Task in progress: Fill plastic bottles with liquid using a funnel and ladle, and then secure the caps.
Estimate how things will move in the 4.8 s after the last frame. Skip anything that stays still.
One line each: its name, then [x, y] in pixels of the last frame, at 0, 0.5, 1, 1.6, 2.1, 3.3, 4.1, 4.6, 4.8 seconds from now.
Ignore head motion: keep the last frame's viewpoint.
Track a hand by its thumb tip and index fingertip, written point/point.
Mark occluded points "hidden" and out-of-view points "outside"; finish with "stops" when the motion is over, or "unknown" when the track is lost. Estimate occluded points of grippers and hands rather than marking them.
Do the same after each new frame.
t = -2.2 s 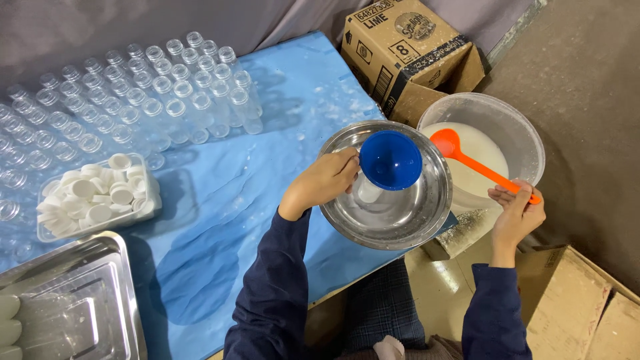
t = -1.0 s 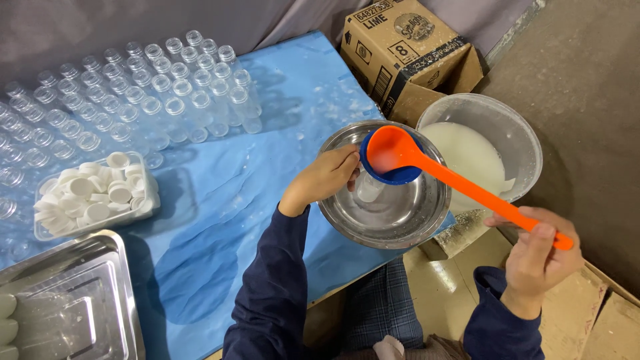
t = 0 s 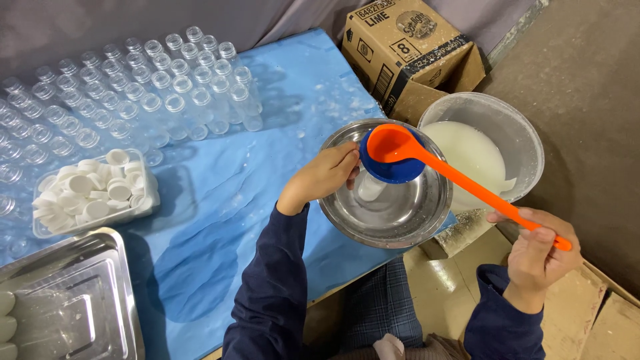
orange plastic ladle: [455, 177] [505, 145] [461, 170] [499, 156] [495, 160] [497, 151] [451, 179] [457, 172] [460, 171]
right hand: [548, 227]/[525, 224] [563, 184]/[547, 174] [485, 172]/[482, 170] [554, 180]/[538, 176] [551, 184]/[537, 180] [585, 199]/[559, 195] [538, 232]/[519, 218] [548, 225]/[526, 214] [553, 230]/[530, 217]

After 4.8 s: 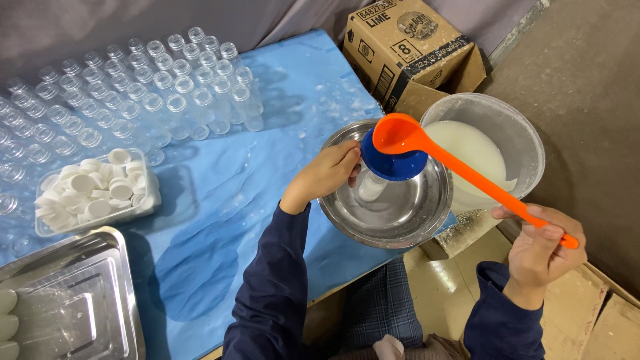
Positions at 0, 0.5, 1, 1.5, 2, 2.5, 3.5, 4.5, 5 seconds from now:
orange plastic ladle: [461, 170] [504, 147] [494, 147] [464, 166] [501, 155] [496, 161] [456, 174] [466, 167] [506, 147]
right hand: [555, 228]/[532, 216] [606, 227]/[589, 206] [544, 174]/[533, 168] [493, 171]/[488, 168] [558, 180]/[544, 176] [553, 187]/[539, 183] [549, 220]/[524, 217] [565, 229]/[540, 220] [606, 230]/[585, 211]

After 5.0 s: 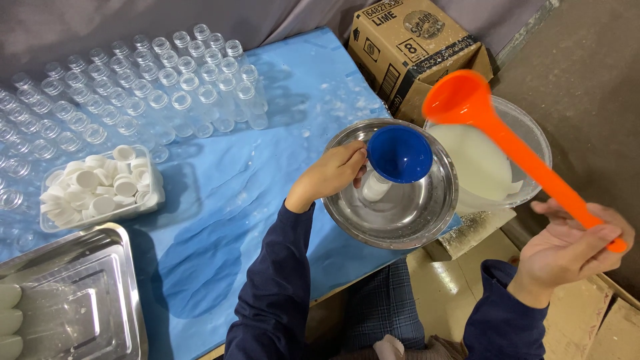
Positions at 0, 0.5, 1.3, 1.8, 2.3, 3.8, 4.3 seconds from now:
orange plastic ladle: [512, 147] [485, 159] [509, 152] [502, 158] [499, 158] [506, 152] [462, 172]
right hand: [612, 231]/[590, 212] [515, 175]/[511, 171] [570, 183]/[553, 178] [562, 188]/[546, 186] [559, 187]/[545, 182] [595, 203]/[569, 195] [559, 217]/[532, 214]

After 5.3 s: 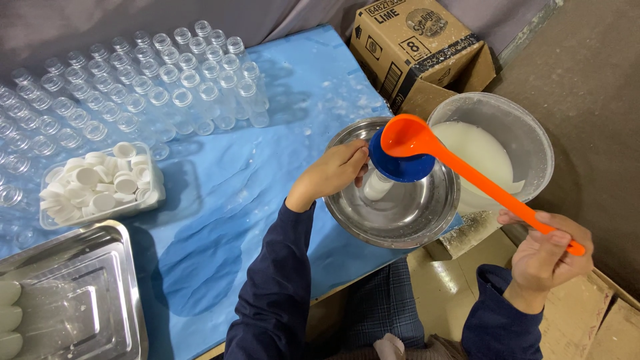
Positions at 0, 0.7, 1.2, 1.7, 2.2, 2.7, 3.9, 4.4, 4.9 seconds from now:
orange plastic ladle: [467, 173] [509, 148] [475, 164] [498, 161] [511, 155] [474, 175] [454, 187] [521, 145] [464, 172]
right hand: [567, 237]/[544, 227] [559, 186]/[547, 179] [504, 175]/[500, 172] [557, 189]/[543, 185] [575, 194]/[557, 188] [571, 223]/[544, 219] [531, 257]/[521, 237] [572, 207]/[563, 192] [483, 178]/[480, 176]

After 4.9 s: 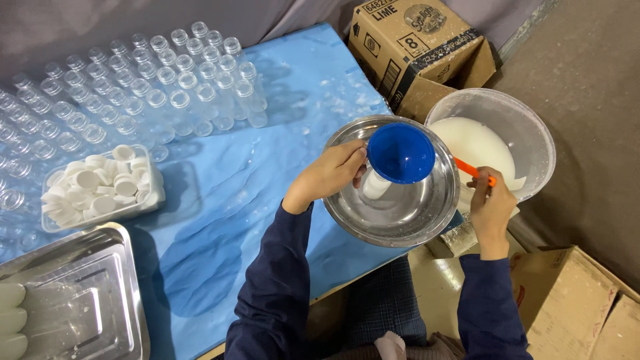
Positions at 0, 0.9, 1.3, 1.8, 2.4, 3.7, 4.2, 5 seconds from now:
orange plastic ladle: [464, 167] [495, 159] [505, 155] [452, 183] [454, 174] [472, 158] [491, 150] [517, 147]
right hand: [483, 172]/[480, 171] [554, 183]/[540, 181] [603, 215]/[575, 207] [532, 251]/[522, 237] [536, 235]/[523, 223] [496, 168]/[493, 167] [534, 176]/[526, 170] [594, 198]/[573, 192]

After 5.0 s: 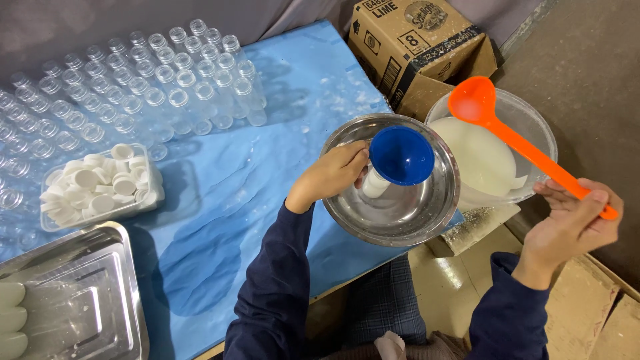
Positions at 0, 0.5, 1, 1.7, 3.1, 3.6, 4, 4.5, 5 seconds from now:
orange plastic ladle: [520, 145] [458, 180] [483, 167] [461, 175] [503, 147] [497, 161] [505, 148] [461, 183] [477, 177]
right hand: [597, 197]/[575, 191] [546, 242]/[538, 228] [580, 245]/[567, 235] [548, 238]/[529, 223] [557, 183]/[544, 176] [552, 192]/[539, 187] [593, 211]/[570, 200] [552, 259]/[537, 244] [570, 275]/[559, 245]

